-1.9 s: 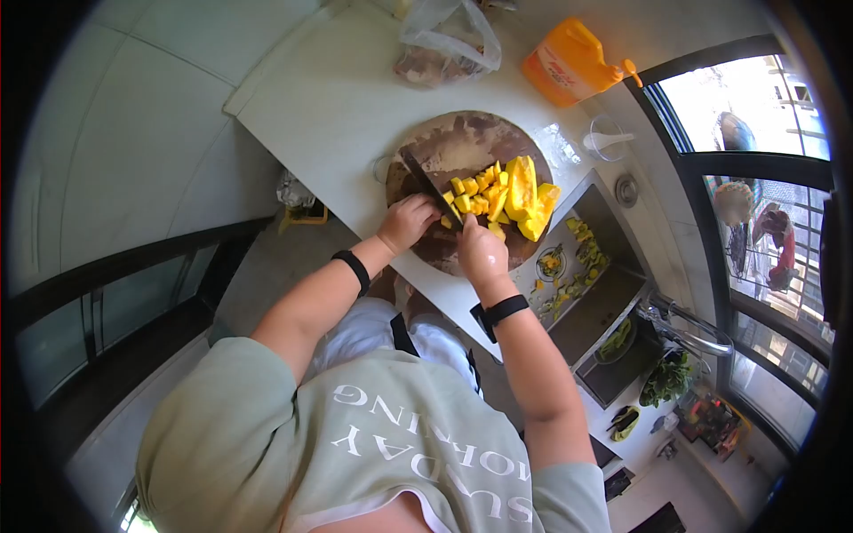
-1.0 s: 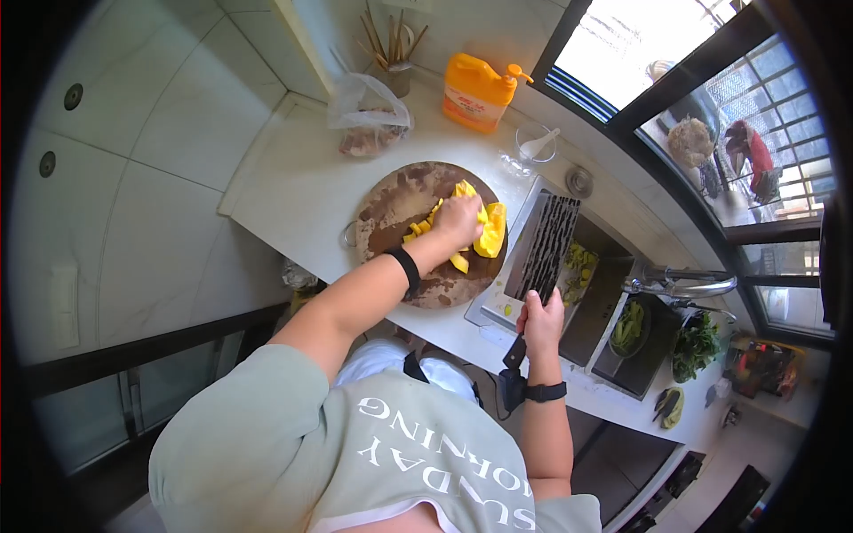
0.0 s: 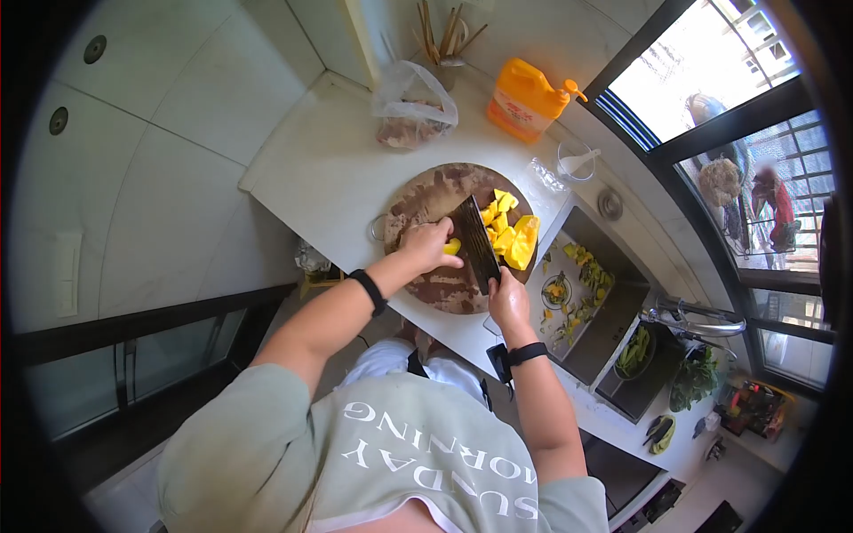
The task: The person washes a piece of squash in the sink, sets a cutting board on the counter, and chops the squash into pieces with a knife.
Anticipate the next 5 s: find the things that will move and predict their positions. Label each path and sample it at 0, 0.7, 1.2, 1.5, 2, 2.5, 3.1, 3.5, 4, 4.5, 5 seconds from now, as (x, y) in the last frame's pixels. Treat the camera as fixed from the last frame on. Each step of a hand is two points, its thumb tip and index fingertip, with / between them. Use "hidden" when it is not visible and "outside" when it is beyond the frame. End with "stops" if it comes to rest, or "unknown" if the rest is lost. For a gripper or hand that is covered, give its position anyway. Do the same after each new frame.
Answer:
dark-bladed cleaver: (476, 244) (450, 226) (444, 219) (439, 230) (435, 225) (436, 225) (437, 248) (419, 254) (416, 257) (413, 253) (419, 259)
broad yellow squash wedge: (444, 247) (435, 252) (436, 252) (437, 252) (436, 251) (434, 251) (425, 255) (425, 258) stops
left hand: (453, 259)/(447, 234) (438, 259)/(446, 244) (440, 258)/(442, 244) (439, 256)/(441, 242) (438, 256)/(437, 244) (437, 261)/(439, 243) (419, 280)/(426, 261) (416, 281)/(420, 265) (419, 275)/(422, 261) (425, 275)/(420, 267) (396, 201)/(395, 193)
right hand: (493, 280)/(498, 274) (475, 268)/(478, 262) (476, 267)/(477, 264) (469, 265)/(471, 262) (468, 267)/(470, 266) (460, 266)/(468, 268) (464, 284)/(469, 275) (454, 289)/(457, 283) (451, 287)/(455, 282) (455, 281)/(456, 279) (453, 279)/(453, 282)

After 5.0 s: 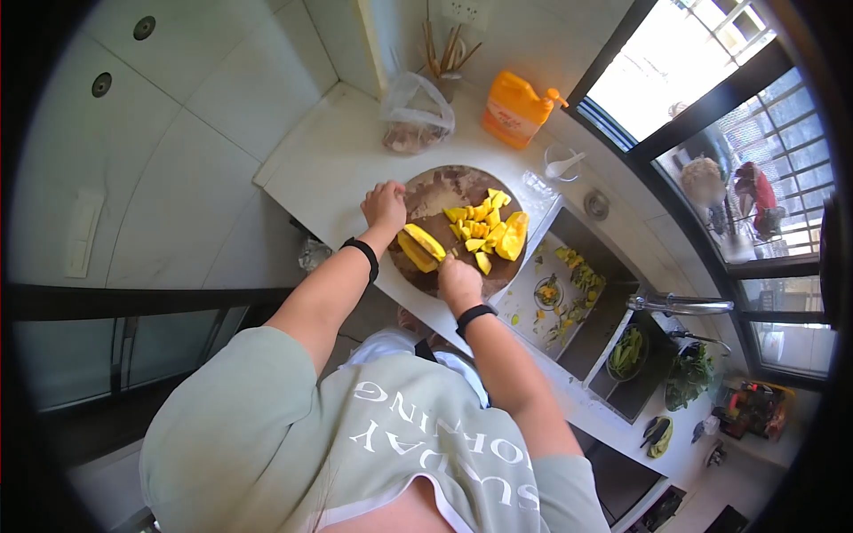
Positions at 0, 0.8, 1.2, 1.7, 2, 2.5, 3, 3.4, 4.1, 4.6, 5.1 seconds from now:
dark-bladed cleaver: (417, 245) (474, 211) (470, 233) (459, 235) (470, 240) (470, 235) (444, 232) (435, 206) (444, 211) (437, 228) (437, 228)
broad yellow squash wedge: (420, 248) (440, 252) (437, 246) (434, 243) (433, 243) (444, 233) (439, 232) (434, 231) (438, 230) (434, 238) (431, 235)
left hand: (398, 195)/(398, 187) (428, 263)/(450, 236) (433, 271)/(436, 228) (427, 269)/(434, 241) (429, 264)/(430, 244) (442, 249)/(437, 234) (441, 245)/(444, 231) (439, 245)/(436, 238) stops
right hand: (448, 263)/(448, 267) (487, 251)/(496, 245) (485, 275)/(489, 267) (470, 277)/(474, 266) (478, 280)/(484, 270) (483, 279)/(486, 268) (469, 280)/(469, 256) (456, 250)/(457, 242) (462, 249)/(461, 240) (462, 272)/(465, 264) (460, 264)/(461, 258)

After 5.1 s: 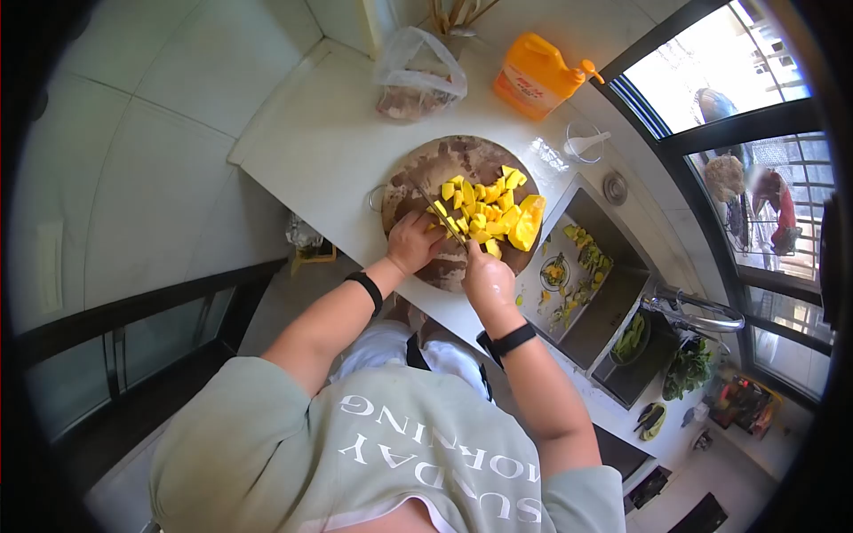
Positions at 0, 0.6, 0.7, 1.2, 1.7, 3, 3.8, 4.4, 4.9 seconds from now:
dark-bladed cleaver: (445, 219) (448, 204) (444, 223) (437, 211) (435, 214) (423, 212) (440, 209) (434, 201) (433, 197)
right hand: (472, 262)/(473, 254) (475, 258)/(474, 246) (474, 267)/(473, 256) (464, 252)/(464, 245) (472, 266)/(474, 253) (467, 265)/(468, 256) (472, 264)/(474, 255) (465, 251)/(466, 246) (462, 242)/(462, 241)

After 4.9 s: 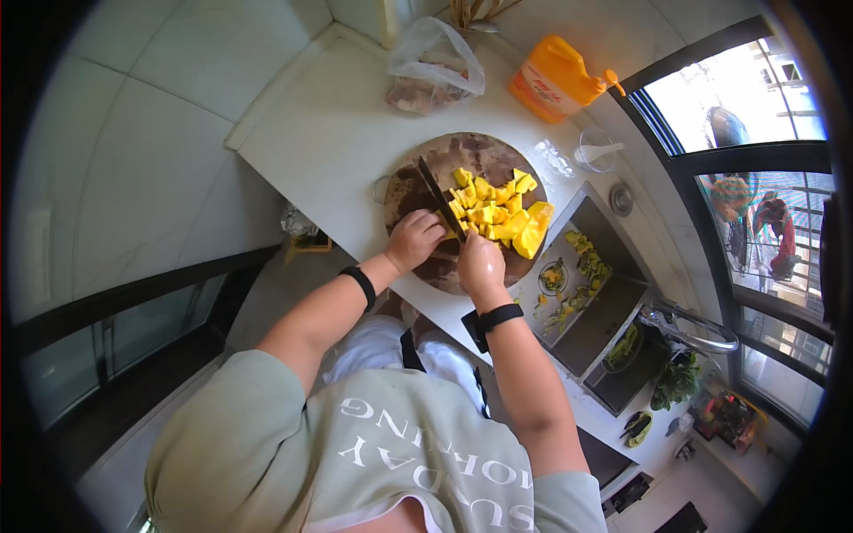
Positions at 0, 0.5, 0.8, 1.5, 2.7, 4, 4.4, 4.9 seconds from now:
dark-bladed cleaver: (441, 197) (433, 197) (429, 206) (427, 205) (439, 193) (621, 229) (595, 258) (425, 231)
long yellow squash wedge: (533, 229) (533, 229) (533, 229) (533, 229) (533, 229) (532, 231) (529, 199) (354, 189)
left hand: (443, 237)/(444, 231) (439, 236)/(438, 230) (436, 235)/(435, 230) (435, 232)/(432, 226) (426, 231)/(424, 228) (517, 254)/(529, 237) (543, 215)/(538, 198) (361, 192)/(346, 183)
right hand: (468, 246)/(468, 245) (460, 244)/(463, 244) (466, 258)/(467, 257) (466, 252)/(468, 256) (454, 242)/(462, 243) (588, 262)/(584, 270) (574, 303)/(574, 298) (462, 266)/(467, 260)

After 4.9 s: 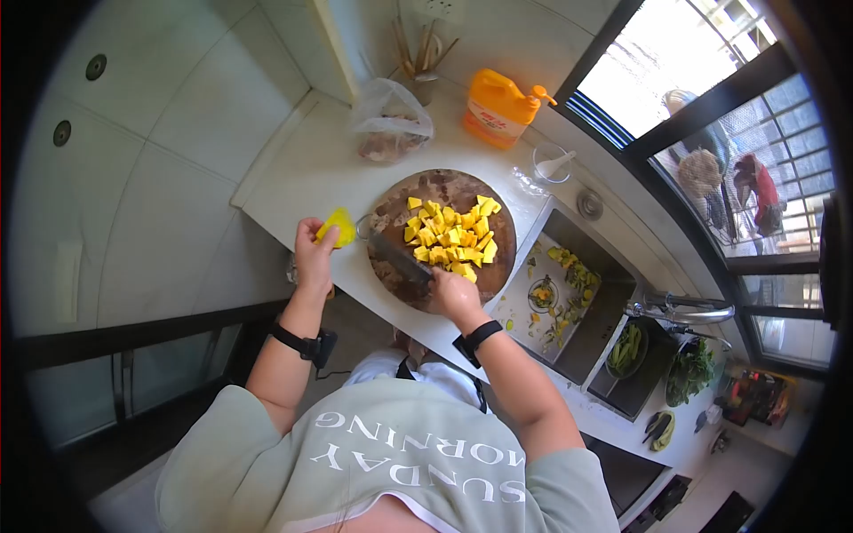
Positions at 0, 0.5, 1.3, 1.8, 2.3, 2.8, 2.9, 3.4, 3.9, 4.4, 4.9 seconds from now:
dark-bladed cleaver: (399, 259) (433, 231) (419, 236) (422, 232) (412, 230) (413, 223) (405, 226) (401, 219) (395, 221) (397, 226) (416, 220)
long yellow squash wedge: (336, 229) (402, 254) (416, 256) (415, 255) (417, 256) (418, 255) (418, 255) (413, 255) (413, 256) (411, 257) (421, 254)
left hand: (338, 229)/(326, 222) (385, 270)/(388, 249) (417, 260)/(422, 254) (418, 261)/(421, 256) (419, 258)/(420, 254) (417, 259)/(419, 253) (417, 259)/(420, 251) (415, 261)/(415, 252) (411, 265)/(408, 249) (411, 264)/(407, 249) (417, 260)/(417, 244)
right hand: (434, 285)/(439, 280) (458, 268)/(464, 260) (449, 288)/(456, 273) (448, 270)/(449, 265) (443, 270)/(444, 264) (444, 262)/(450, 257) (444, 265)/(447, 259) (431, 258)/(435, 252) (437, 262)/(428, 232) (434, 263)/(433, 254) (444, 258)/(450, 247)

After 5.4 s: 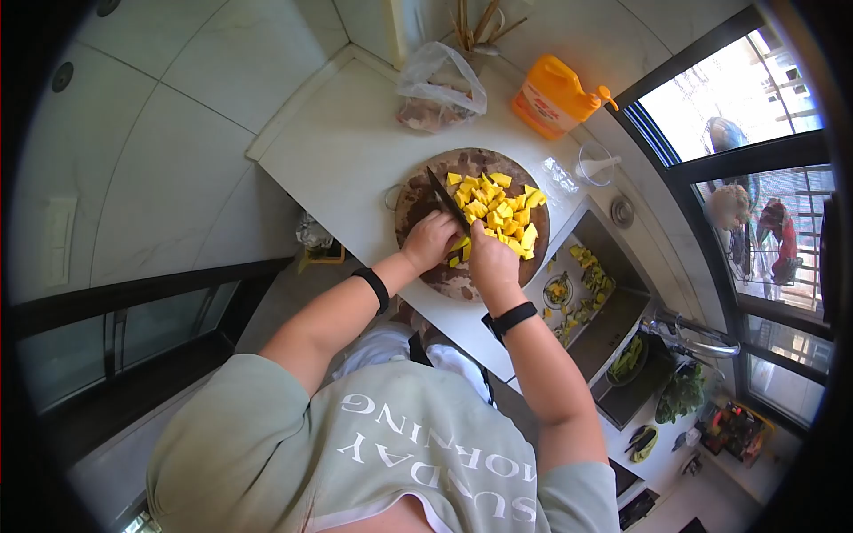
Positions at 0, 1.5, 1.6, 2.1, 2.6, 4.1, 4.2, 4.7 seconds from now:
dark-bladed cleaver: (448, 201) (463, 213) (457, 214) (438, 204) stops
right hand: (479, 247)/(479, 235) (490, 255)/(494, 246) (489, 256)/(491, 246) (472, 245)/(473, 238) (479, 249)/(481, 242) (469, 246)/(475, 243) stops

